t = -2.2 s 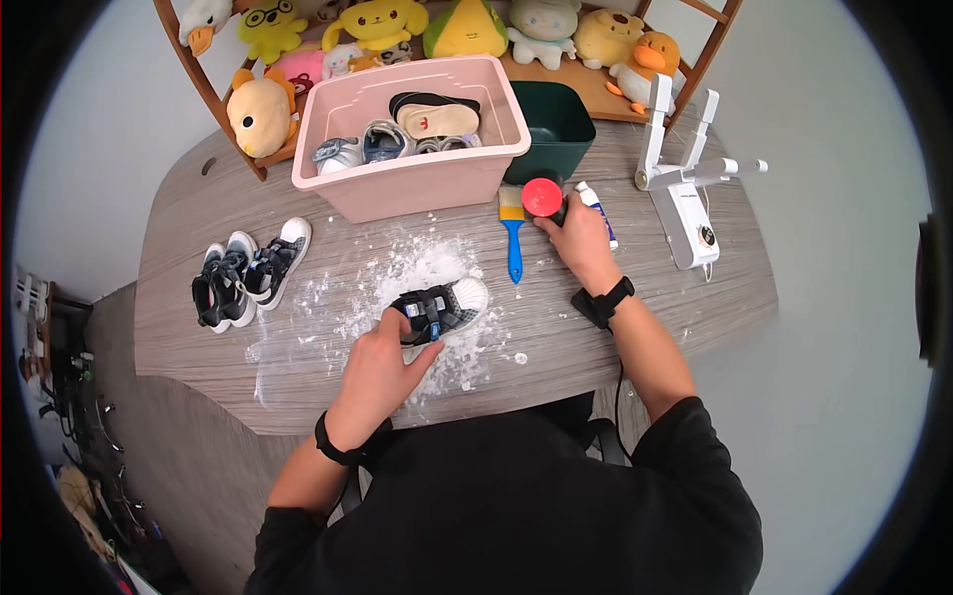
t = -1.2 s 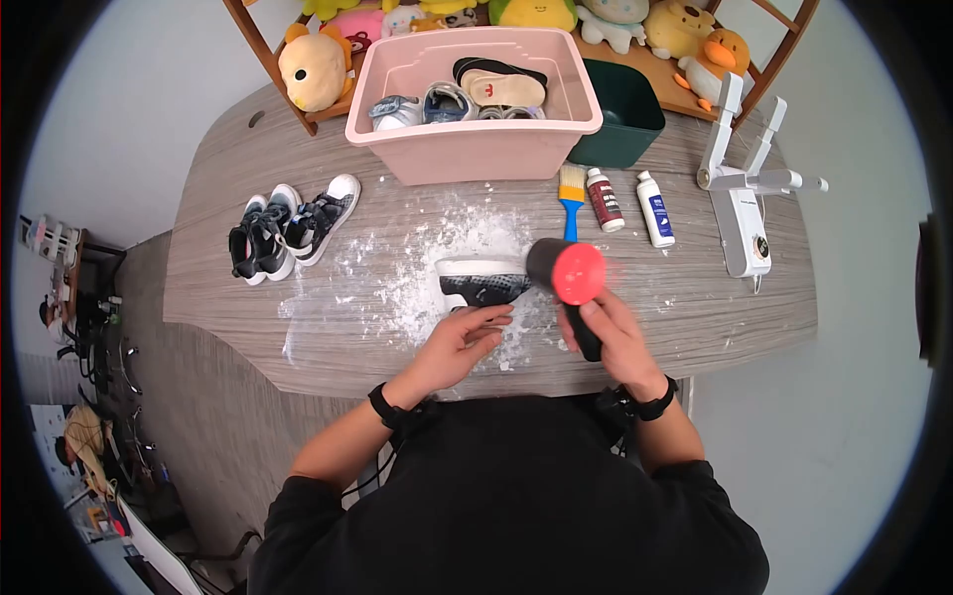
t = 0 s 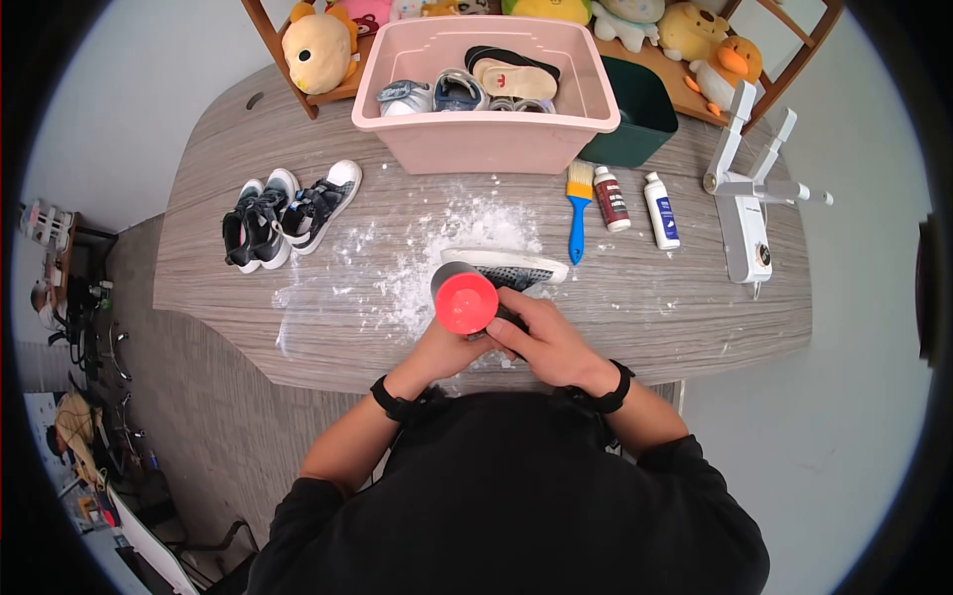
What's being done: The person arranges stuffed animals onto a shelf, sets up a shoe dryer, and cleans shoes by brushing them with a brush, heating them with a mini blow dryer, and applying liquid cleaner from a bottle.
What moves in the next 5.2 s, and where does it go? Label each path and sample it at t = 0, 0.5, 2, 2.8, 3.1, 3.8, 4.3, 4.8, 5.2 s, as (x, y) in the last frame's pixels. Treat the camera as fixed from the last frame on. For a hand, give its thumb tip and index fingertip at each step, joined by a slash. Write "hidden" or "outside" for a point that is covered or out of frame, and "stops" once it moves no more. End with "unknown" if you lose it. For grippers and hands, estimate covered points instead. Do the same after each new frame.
black and red mini blow dryer: (466, 299) (575, 301) (543, 343) (537, 348) (524, 346) (535, 332) (521, 344) (673, 205) (642, 182)
black sneaker with white toe cap: (508, 272) (509, 267) (520, 282) (527, 280) (528, 282) (560, 245) (514, 251) (502, 274) (500, 272)
left hand: (498, 339)/(503, 319) (511, 340)/(518, 287) (484, 314)/(483, 294) (499, 303)/(513, 287) (518, 288)/(512, 277) (510, 309)/(515, 291) (493, 283)/(495, 270) (486, 274)/(485, 265) (485, 286)/(484, 270)
right hand: (490, 323)/(489, 322) (593, 315)/(573, 310) (563, 360)/(554, 352) (561, 369)/(554, 346) (550, 371)/(548, 348) (557, 356)/(567, 319) (552, 379)/(549, 342) (660, 227)/(671, 230) (630, 202)/(649, 206)

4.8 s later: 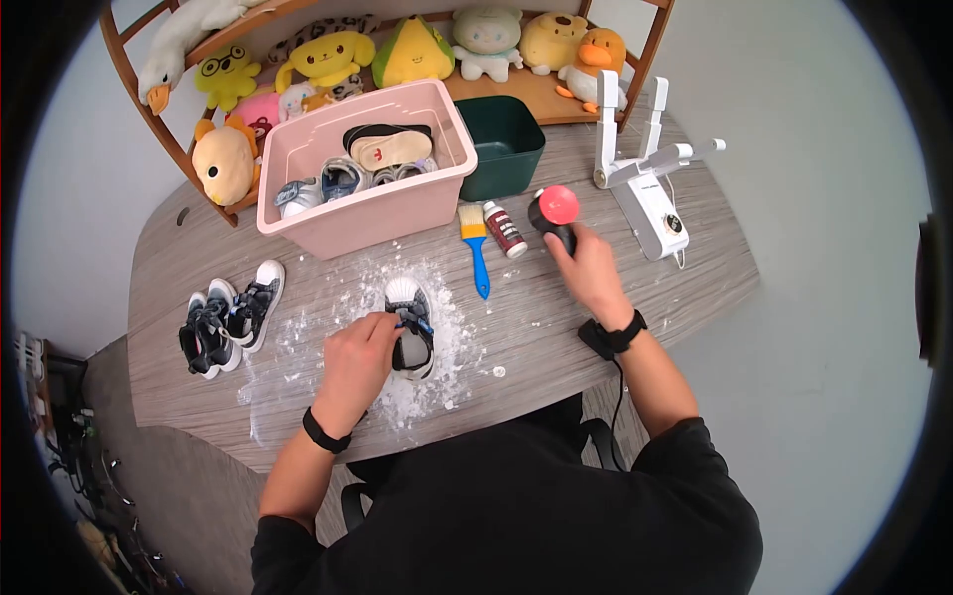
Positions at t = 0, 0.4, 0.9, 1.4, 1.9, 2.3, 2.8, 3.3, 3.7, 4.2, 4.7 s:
black and red mini blow dryer: (555, 214) (526, 203) (525, 213) stops
black sneaker with white toe cap: (411, 327) (409, 326) (405, 325) (414, 341) (419, 324) (416, 343) (425, 345) stops
white bottle with blue label: (544, 224) (544, 224) (565, 212) (517, 322) (513, 310) (413, 317) (384, 306) (379, 316) (414, 322) (379, 320) (381, 309)
left hand: (398, 331)/(394, 324) (400, 341)/(395, 328) (420, 385)/(409, 372) (393, 374)/(389, 359) (421, 360)/(425, 353) (441, 381)/(440, 380) stops
right hand: (549, 239)/(564, 238) (521, 225)/(542, 222) (569, 235)/(581, 212) (529, 321)/(540, 299) (518, 319)/(527, 294) (415, 334)/(426, 305) (406, 323)/(411, 293) (408, 338)/(395, 301) (437, 329)/(429, 297) (407, 337)/(403, 302) (387, 326)/(413, 300)

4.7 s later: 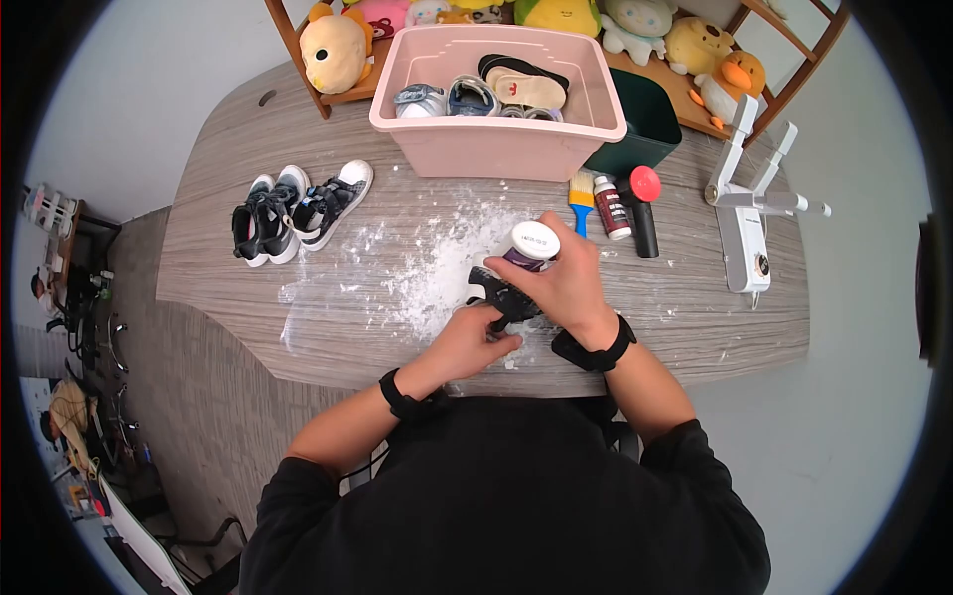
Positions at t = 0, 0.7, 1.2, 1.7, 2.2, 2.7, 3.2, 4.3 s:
black sneaker with white toe cap: (506, 296) (529, 299) (542, 315) (531, 310) (529, 308) (528, 299) (539, 297) (535, 294)
white bottle with blue label: (530, 248) (620, 319) (631, 315) (616, 323) (626, 320) (627, 328) (561, 356) (595, 318)
left hand: (519, 340)/(511, 330) (516, 322)/(516, 321) (502, 334)/(508, 316) (500, 329)/(499, 322) (500, 324)/(494, 322) (501, 318)/(497, 309) (507, 299)/(507, 298) (504, 304)/(504, 294)
right hand: (491, 266)/(527, 247) (581, 322)/(610, 300) (595, 319)/(620, 301) (582, 328)/(606, 314) (596, 321)/(619, 307) (588, 330)/(615, 309) (528, 370)/(547, 334) (559, 333)/(580, 299)

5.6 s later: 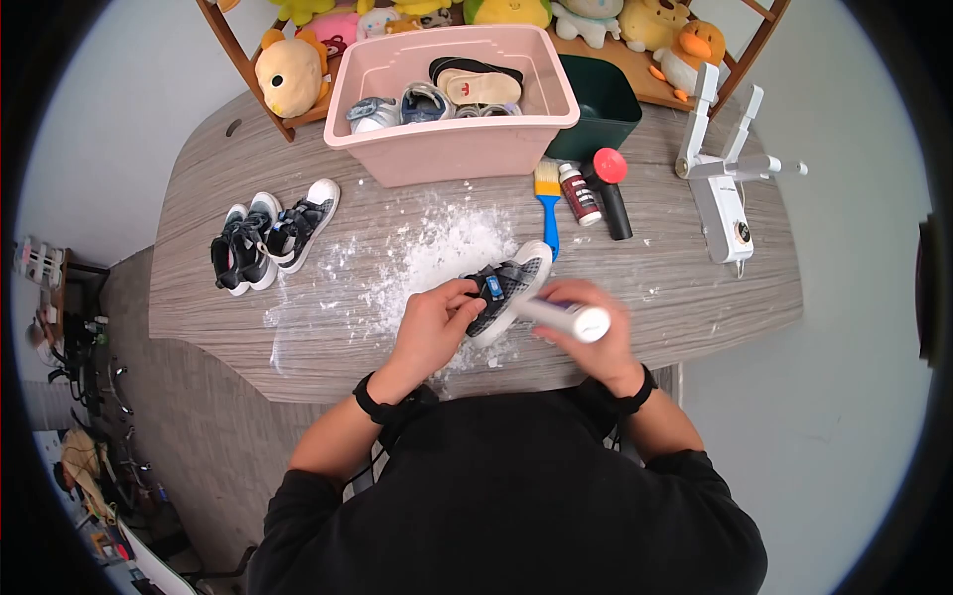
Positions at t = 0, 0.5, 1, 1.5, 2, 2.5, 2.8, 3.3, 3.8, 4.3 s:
black sneaker with white toe cap: (506, 290) (520, 309) (387, 225) (436, 210) stops
black sneaker with white toe cap: (302, 226) (302, 226) (302, 226) (302, 226) (308, 227) (438, 279) (494, 277) (481, 315) (492, 313) (494, 294)
white bottle with blue label: (563, 317) (657, 205) (645, 219) stops
blue-handled paintbrush: (548, 207) (548, 207) (548, 207) (548, 207) (548, 204) (539, 273) (571, 335) (552, 290) (623, 292) (588, 305)
left hand: (479, 305)/(475, 291) (489, 344)/(489, 315) (364, 264)/(363, 245) (394, 240)/(400, 223) (304, 267)/(292, 254) (399, 324)/(400, 314) (460, 335)/(462, 316) (483, 371)/(475, 340) (482, 367)/(474, 348) (493, 357)/(488, 307)
right hand: (535, 333)/(551, 298) (666, 224)/(654, 190) (666, 228)/(641, 202) (677, 230)/(656, 200) (565, 260)/(539, 241) (535, 326)/(520, 317) (566, 340)/(572, 328) (555, 286)/(561, 284) (615, 277)/(618, 286) (584, 304)/(591, 309)

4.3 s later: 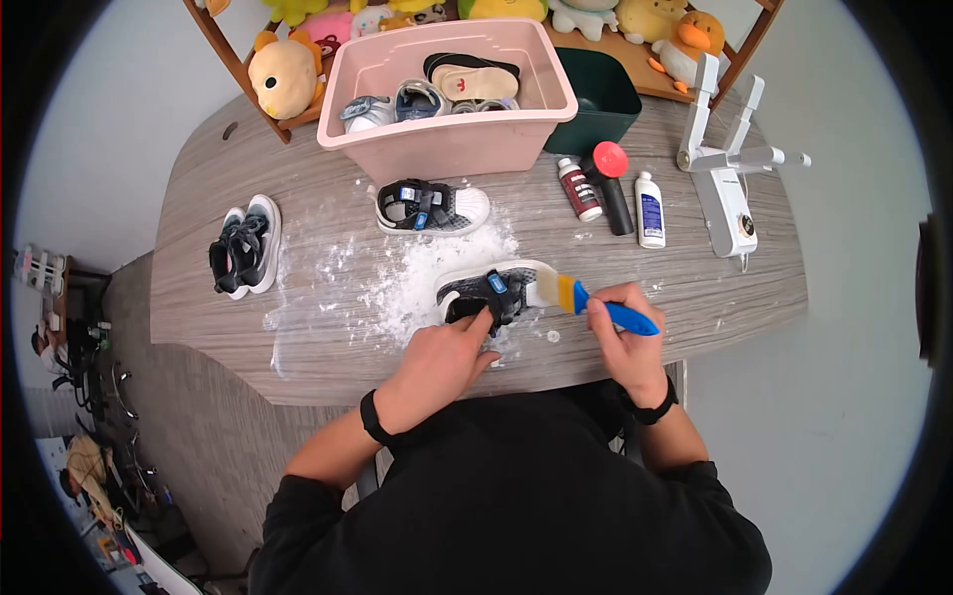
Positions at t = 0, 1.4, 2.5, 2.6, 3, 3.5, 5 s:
black sneaker with white toe cap: (494, 293) (520, 283) (507, 293) (524, 296) (530, 292) (531, 291) (532, 307)
blue-handled paintbrush: (590, 303) (560, 315) (579, 303) (592, 297) (590, 336) (535, 333) (561, 331)
left hand: (494, 357)/(488, 306) (485, 313)/(483, 301) (498, 343)/(503, 329) (503, 343)/(506, 329) (520, 318)/(524, 297) (524, 305)/(523, 295) (523, 304)/(526, 292)
right hand: (585, 303)/(593, 307) (559, 322)/(560, 316) (579, 307)/(583, 298) (588, 304)/(593, 291) (596, 349)/(607, 334) (544, 355)/(537, 345) (554, 347)/(555, 336)

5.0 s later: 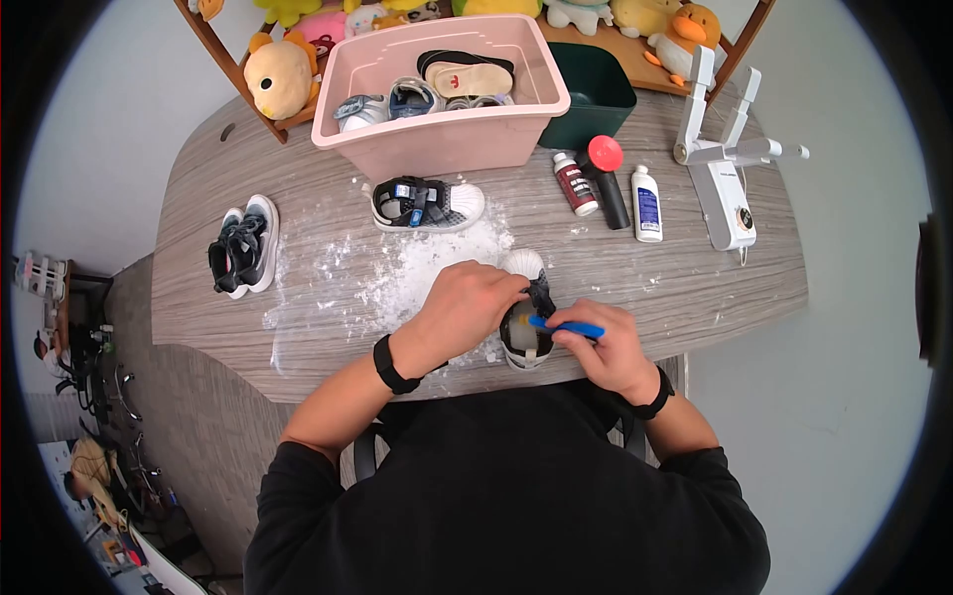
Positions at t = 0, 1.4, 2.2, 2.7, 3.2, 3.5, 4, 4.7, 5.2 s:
black sneaker with white toe cap: (527, 302) (474, 299) (464, 305) (463, 305) (481, 284) (489, 283) (472, 291) stops
blue-handled paintbrush: (555, 326) (550, 201) stops
dark red bottle with white cap: (573, 184) (577, 180) (579, 265) (581, 260) (598, 275) (569, 269) (450, 258) (476, 245) (488, 261)
left hand: (518, 299)/(521, 287) (460, 336)/(454, 322) (431, 345)/(425, 335) (456, 332)/(437, 343) (489, 345)/(490, 309) (498, 346)/(499, 309) stops
right hand: (549, 342)/(549, 331) (582, 214)/(587, 196) (598, 281)/(597, 247) (594, 284)/(596, 251) (596, 291)/(605, 257) (568, 286)/(576, 252) (458, 283)/(455, 232) (477, 258)/(477, 226) (486, 277)/(492, 244)

